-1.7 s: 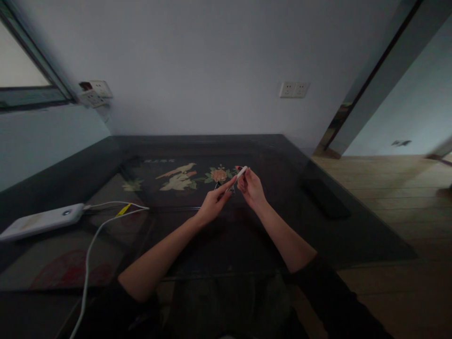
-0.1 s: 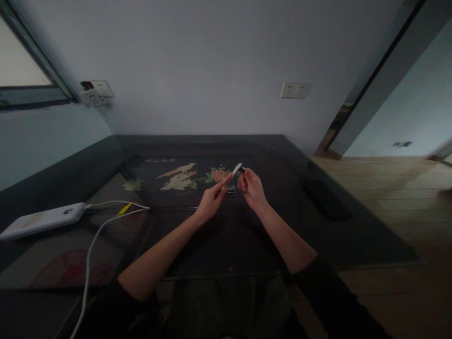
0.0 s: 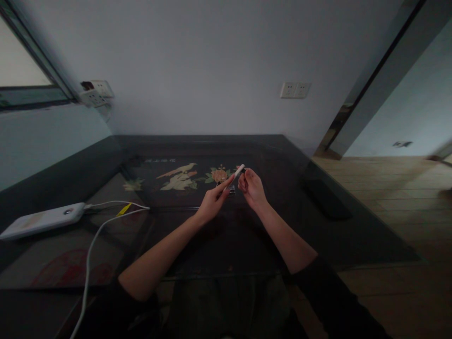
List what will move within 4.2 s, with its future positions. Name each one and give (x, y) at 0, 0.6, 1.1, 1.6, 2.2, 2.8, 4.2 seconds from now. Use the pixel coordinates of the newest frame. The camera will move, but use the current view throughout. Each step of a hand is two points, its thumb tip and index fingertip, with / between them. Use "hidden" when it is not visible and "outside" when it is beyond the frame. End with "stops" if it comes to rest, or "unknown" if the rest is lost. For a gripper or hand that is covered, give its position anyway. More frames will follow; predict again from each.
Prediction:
small white cleaning brush: (234, 175) (232, 174) (238, 177) (215, 171) (208, 180) (208, 187) hidden
razor blade cartridge: (243, 170) (242, 170) (242, 171) (242, 170) (239, 172) (237, 172) (224, 185)
left hand: (229, 191)/(232, 176) (227, 189)/(230, 175) (231, 193)/(235, 179) (216, 182)/(217, 182) (207, 185)/(208, 183) (207, 189)/(208, 186) (224, 186)/(223, 184)
right hand: (245, 169)/(240, 173) (245, 169)/(243, 179) (245, 168)/(237, 170) (246, 168)/(238, 171) (243, 169)/(236, 173) (240, 170)/(234, 175) (224, 183)/(226, 190)

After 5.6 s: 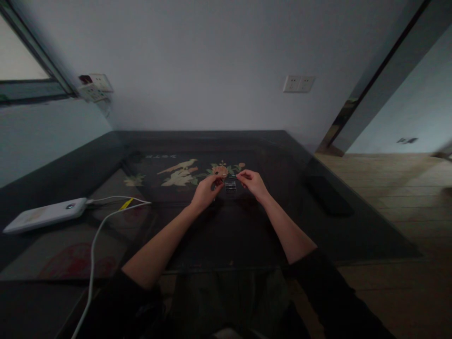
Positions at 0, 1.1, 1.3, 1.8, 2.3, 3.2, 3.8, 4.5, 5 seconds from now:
razor blade cartridge: (231, 177) (231, 185) (231, 186) (231, 186) (232, 186) stops
left hand: (222, 185)/(225, 179) (225, 194)/(229, 194) (226, 196)/(229, 195) (227, 198)/(227, 194) (226, 197)/(228, 189) (226, 191)/(228, 189) (230, 190)/(230, 189) stops
right hand: (235, 176)/(237, 179) (234, 185)/(233, 186) (234, 185)/(233, 187) (234, 187)/(233, 188) (233, 187)/(233, 188) (232, 197)/(231, 185) (231, 199)/(230, 189) stops

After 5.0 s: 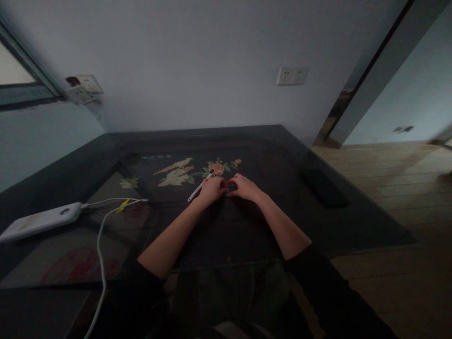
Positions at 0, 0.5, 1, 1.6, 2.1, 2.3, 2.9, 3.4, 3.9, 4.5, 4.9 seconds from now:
razor blade cartridge: (231, 186) (231, 185) (232, 185) (228, 175) (225, 176) (225, 172) (227, 168) (216, 166) (213, 163) (213, 161) (216, 162)
silver and black razor handle: hidden hidden hidden (209, 193) (209, 193) (209, 193) (209, 193) (209, 193) (206, 192) (208, 192) (227, 171)
left hand: (227, 189)/(226, 189) (227, 189)/(226, 189) (227, 188)/(227, 187) (227, 180)/(225, 180) unknown
right hand: (227, 196)/(227, 186) (227, 196)/(227, 186) (228, 195)/(227, 185) (227, 180)/(222, 174) (227, 178)/(224, 177) (227, 174)/(226, 173) (227, 170)/(227, 169) (223, 176)/(224, 181) (206, 183)/(213, 184) (212, 184)/(213, 179) (231, 171)/(238, 168)

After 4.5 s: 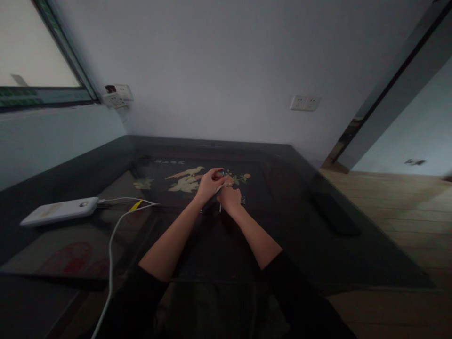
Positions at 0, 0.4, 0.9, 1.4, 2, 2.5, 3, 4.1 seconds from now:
razor blade cartridge: (225, 173) (229, 174) (237, 185) (240, 193) (242, 196) (243, 196) (243, 198) (242, 193)
silver and black razor handle: (221, 203) (246, 186) (256, 196) (257, 200) (259, 201) (261, 202) (260, 201) (258, 197)
left hand: (226, 178)/(224, 170) (230, 180)/(228, 172) (239, 193)/(239, 183) (243, 201)/(243, 186) (245, 205)/(245, 188) (245, 207)/(247, 188) (247, 207)/(247, 189) (241, 197)/(245, 186)
right hand: (221, 195)/(222, 190) (243, 185)/(249, 183) (249, 194)/(245, 189) (251, 196)/(249, 206) (251, 197)/(249, 205) (252, 198)/(250, 205) (251, 200)/(249, 205) (251, 197)/(248, 201)

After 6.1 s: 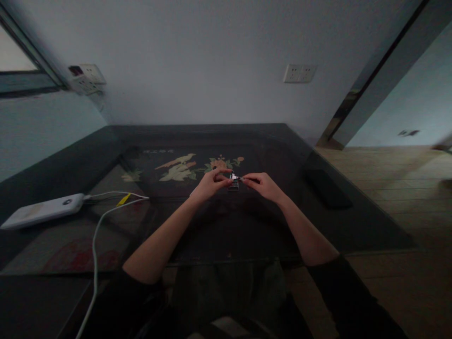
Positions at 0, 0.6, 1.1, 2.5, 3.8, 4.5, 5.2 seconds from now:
small white cleaning brush: (193, 192) (193, 192) (193, 192) (193, 192) (209, 175) (208, 178) (225, 180)
razor blade cartridge: (231, 177) (231, 177) (231, 178) (253, 170) (252, 173) stops
silver and black razor handle: (242, 179) (242, 178) (242, 179) (258, 182) stops
left hand: (232, 182)/(232, 173) (233, 184)/(232, 172) (234, 185)/(232, 173) (225, 178)/(228, 178) (210, 177)/(208, 176) (205, 182)/(203, 183) (227, 182)/(227, 179)
right hand: (242, 181)/(238, 183) (242, 180)/(240, 185) (242, 179)/(240, 185) (257, 177)/(258, 174) (254, 183)/(256, 181) stops

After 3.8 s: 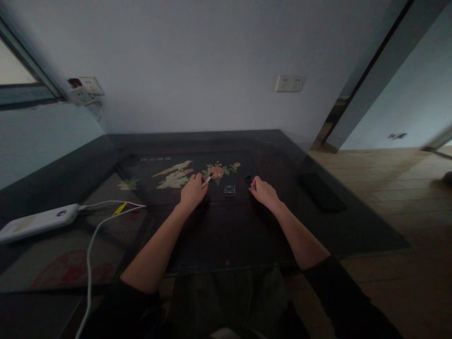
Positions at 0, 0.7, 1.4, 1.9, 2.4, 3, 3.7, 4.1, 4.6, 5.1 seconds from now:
small white cleaning brush: (206, 182) (205, 185) (222, 187) (240, 187) (236, 178) (239, 183) (238, 182) (240, 191) (238, 178) (238, 178)
left hand: (207, 184)/(205, 182) (202, 189)/(200, 190) (223, 188)/(223, 185) (242, 187)/(242, 186) (238, 181)/(239, 180) (236, 179)/(237, 177) (229, 199)/(228, 189) (226, 194)/(226, 189) (224, 196)/(225, 193) (224, 196)/(225, 194)
right hand: (251, 189)/(253, 186) (252, 189)/(252, 188) (250, 189)/(252, 187) (250, 182)/(252, 185) (236, 187)/(243, 186) (241, 191)/(242, 190) (239, 195)/(239, 190) (237, 182)/(237, 183) (231, 194)/(229, 193) (230, 194)/(229, 193)

